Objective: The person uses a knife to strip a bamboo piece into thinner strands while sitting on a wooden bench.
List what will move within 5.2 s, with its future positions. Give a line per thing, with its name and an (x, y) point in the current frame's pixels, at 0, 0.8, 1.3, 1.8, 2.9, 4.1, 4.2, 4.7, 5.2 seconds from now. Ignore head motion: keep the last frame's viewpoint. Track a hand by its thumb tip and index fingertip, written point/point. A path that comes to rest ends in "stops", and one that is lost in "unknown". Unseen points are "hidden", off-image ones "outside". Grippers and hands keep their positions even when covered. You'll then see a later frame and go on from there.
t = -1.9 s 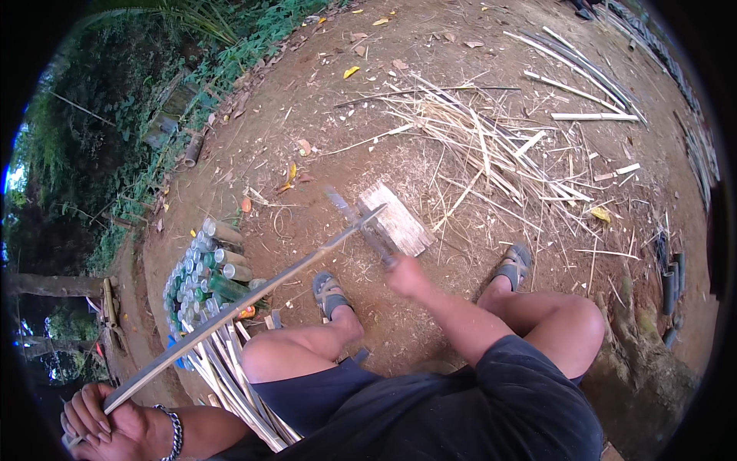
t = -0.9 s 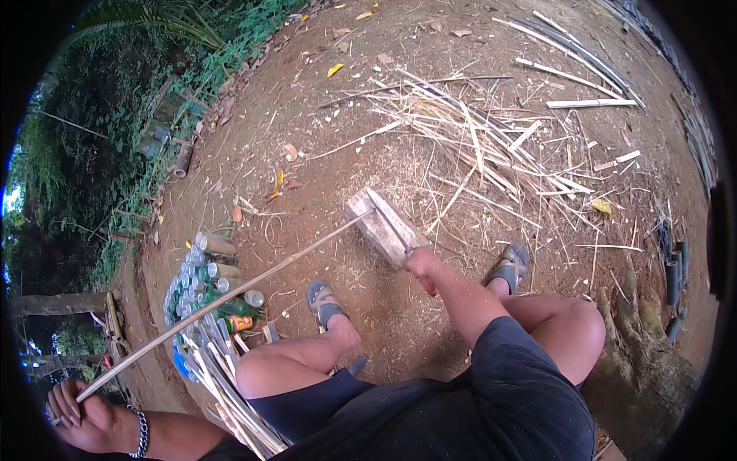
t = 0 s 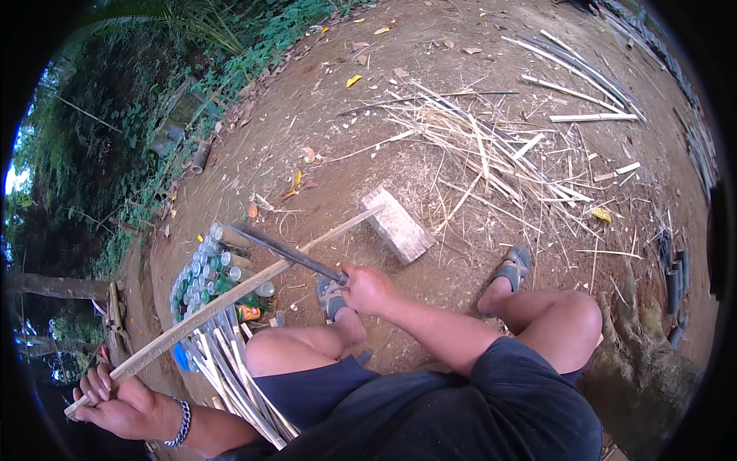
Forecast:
machete with orange handle: (302, 259) (248, 303) (288, 264) (360, 225) (385, 225) (320, 246) (352, 234) (389, 225) (374, 232)
long wide bamboo slat: (233, 295) (232, 314) (234, 305) (240, 295) (250, 281) (250, 294) (252, 294) (256, 290) (249, 295)
left hand: (78, 410)/(85, 396) (87, 439)/(101, 425) (80, 428)/(94, 415) (73, 411)/(90, 406) (67, 384)/(79, 386) (84, 430)/(96, 413) (86, 435)/(99, 419) (78, 431)/(93, 415) (78, 428)/(93, 412)
right hand: (346, 291)/(343, 274) (316, 318)/(315, 310) (338, 295)/(339, 285) (386, 258)/(388, 252) (401, 254)/(401, 245) (362, 273)/(363, 268) (380, 268)/(382, 263) (403, 257)/(407, 252) (400, 259)/(404, 255)

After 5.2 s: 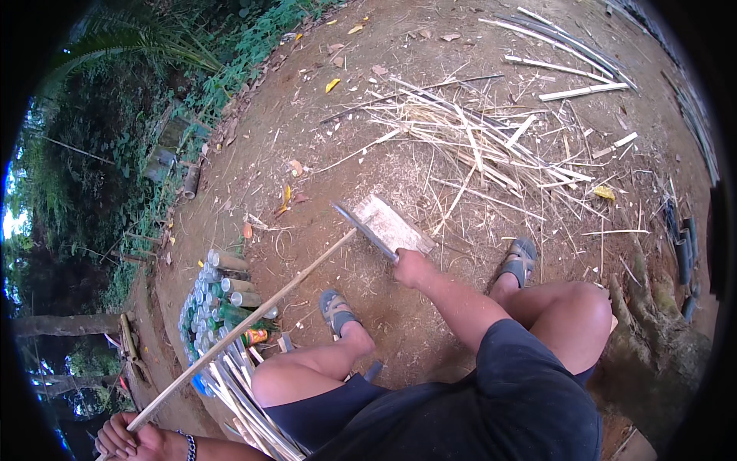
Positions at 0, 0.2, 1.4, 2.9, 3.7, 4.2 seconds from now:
machete with orange handle: (372, 237) (393, 231) (358, 237) (373, 233) (378, 231) (331, 252)
left hand: outside/(114, 453) outside/(114, 451) (100, 452)/(106, 436) (92, 440)/(105, 432) (102, 451)/(114, 444) (105, 442)/(111, 431)
right hand: (402, 264)/(405, 258) (413, 261)/(416, 258) (383, 269)/(383, 262) (403, 262)/(404, 258) (399, 260)/(403, 255) (372, 277)/(374, 267)

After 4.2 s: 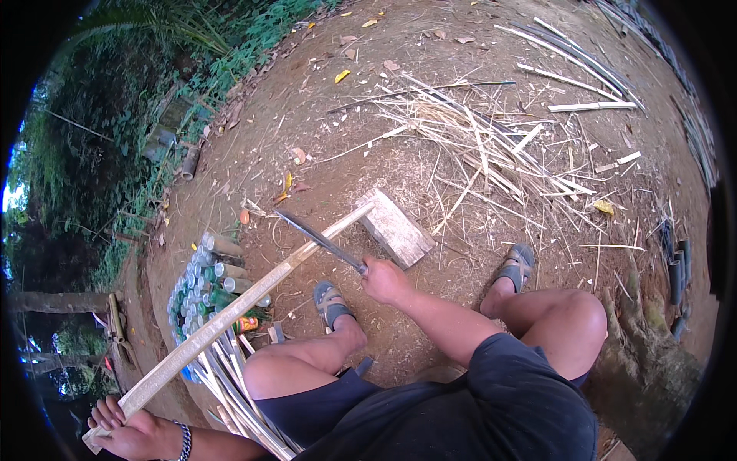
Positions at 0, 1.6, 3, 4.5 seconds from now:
machete with orange handle: (330, 247) (447, 258) (513, 196) (580, 253)
long wide bamboo slat: (236, 309) (223, 397) hidden hidden
left hand: (90, 432)/(97, 421) (247, 459)/(248, 458) (341, 243)/(329, 226) (442, 112)/(444, 106)
right hand: (371, 275)/(373, 265) (446, 282)/(452, 281) (543, 220)/(542, 214) (565, 282)/(570, 279)

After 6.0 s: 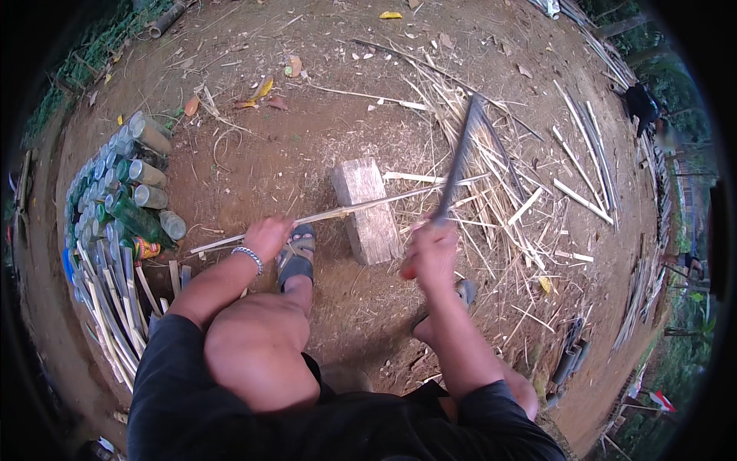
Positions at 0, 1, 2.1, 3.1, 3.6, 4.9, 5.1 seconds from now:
machete with orange handle: (454, 175) (492, 248) (485, 277) (590, 278) (579, 250) (573, 277) (557, 283)
thin bamboo strip: (343, 211) (317, 257) (322, 253) (473, 173) (455, 178) stops
thin curved bamboo strip with dark skin: (455, 80) (455, 80) (455, 80) (455, 80) (458, 89) (438, 147) (385, 191)
left hand: (291, 228)/(286, 228) (318, 265)/(326, 261) (327, 258)/(329, 255) (447, 98)/(442, 97) (401, 59)/(398, 53) (360, 128)/(351, 122) (329, 187)/(320, 181)
right hand: (415, 228)/(425, 221) (459, 270)/(465, 268) (451, 307)/(454, 311) (559, 307)/(560, 309) (555, 273)/(554, 282) (535, 305)/(538, 304) (512, 314)/(517, 313)

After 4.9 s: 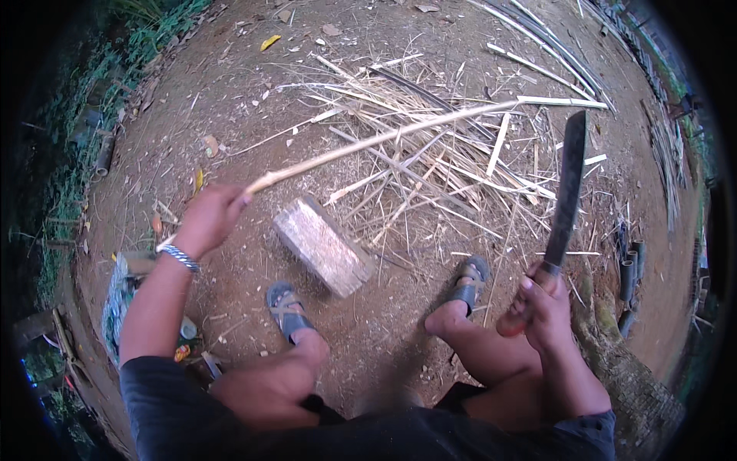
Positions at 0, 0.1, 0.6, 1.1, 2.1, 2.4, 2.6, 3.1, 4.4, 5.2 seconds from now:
machete with orange handle: (562, 219) (544, 236) (369, 249) (584, 87) (416, 238) (353, 257) (383, 200) (368, 234) (623, 247) (622, 267)
thin curved bamboo strip with dark skin: (351, 149) (328, 228) (308, 250) (297, 251) (300, 255) (298, 258) (294, 258) (281, 268) (417, 239) (417, 184)
left hand: (245, 197)/(241, 193) (260, 256)/(255, 252) (252, 287)/(249, 281) (246, 290)/(244, 282) (259, 298)/(260, 303) (260, 303)/(265, 311) (259, 303)/(263, 314) (262, 304)/(267, 312) (418, 271)/(409, 263) (390, 275)/(382, 275)
right hand: (522, 278)/(529, 272) (499, 298)/(508, 292) (349, 301)/(359, 299) (468, 157)/(468, 152) (364, 276)/(374, 276) (342, 299)/(350, 296) (341, 270)/(353, 265) (357, 281)/(365, 280) (596, 293)/(595, 290) (581, 310)/(581, 304)

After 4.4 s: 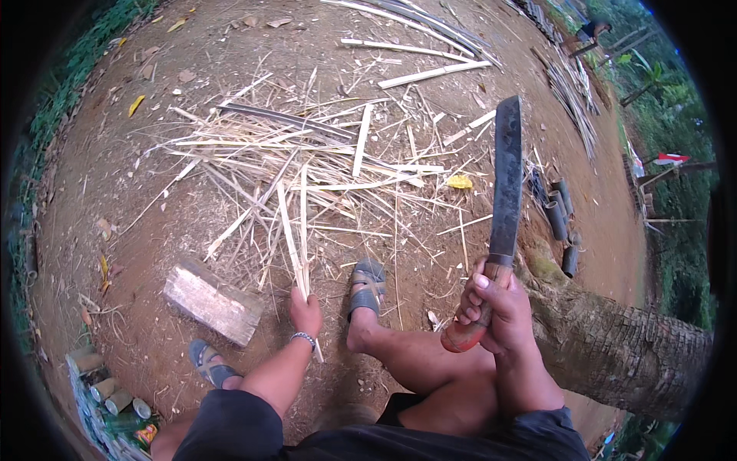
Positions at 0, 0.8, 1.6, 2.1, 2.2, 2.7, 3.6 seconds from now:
machete with orange handle: (504, 213) (493, 247) (584, 333) (455, 363) (404, 360) (316, 330) (339, 359)
thin curved bamboo strip with dark skin: (297, 265) (265, 217) stops
left hand: (310, 295)/(300, 290) (286, 307)/(281, 308) (163, 337)/(155, 315) (193, 317)/(202, 326) (191, 325)/(205, 332) unknown
right hand: (479, 280)/(481, 274) (448, 315)/(453, 303) (547, 348)/(546, 343) (407, 399)/(419, 397) (376, 395)/(389, 396) (340, 401)/(349, 393) (353, 422)/(364, 417)

